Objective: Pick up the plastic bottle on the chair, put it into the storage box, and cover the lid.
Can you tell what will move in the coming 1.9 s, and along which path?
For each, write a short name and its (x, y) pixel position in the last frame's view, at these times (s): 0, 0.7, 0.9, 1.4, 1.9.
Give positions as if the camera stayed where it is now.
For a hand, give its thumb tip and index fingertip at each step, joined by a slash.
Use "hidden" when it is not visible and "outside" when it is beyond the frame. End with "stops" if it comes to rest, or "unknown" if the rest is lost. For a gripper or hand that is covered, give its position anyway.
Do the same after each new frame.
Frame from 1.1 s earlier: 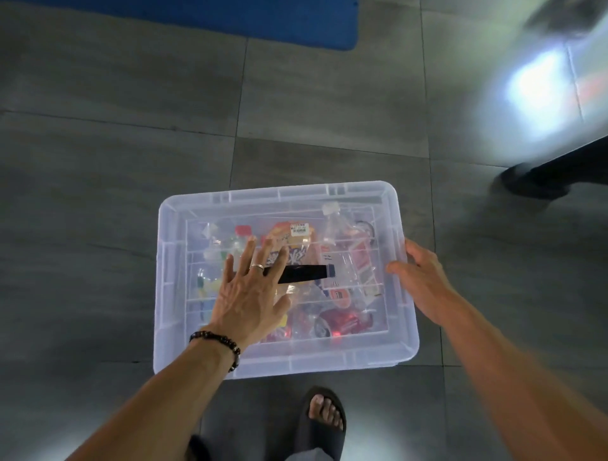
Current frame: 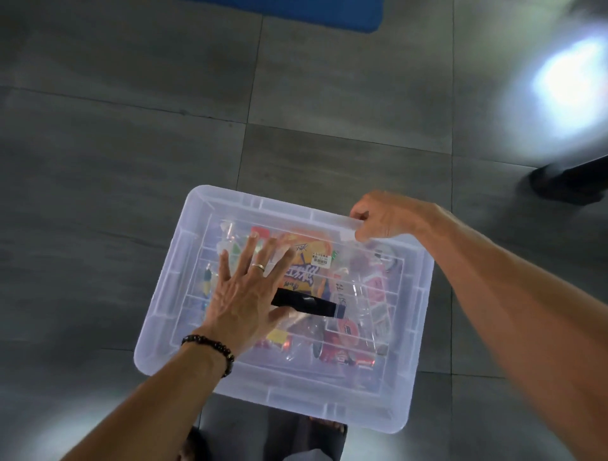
translucent plastic lid with black handle: (288, 301) (295, 294) (294, 295) (301, 292) (300, 293)
left hand: (295, 307)/(290, 244) (307, 297)/(298, 238) (299, 289)/(280, 233) (196, 260)/(181, 239) (203, 258)/(164, 258)
right hand: (361, 236)/(355, 230) (400, 255)/(412, 272) (392, 295)/(403, 302) (391, 290)/(425, 294) (391, 292)/(411, 312)

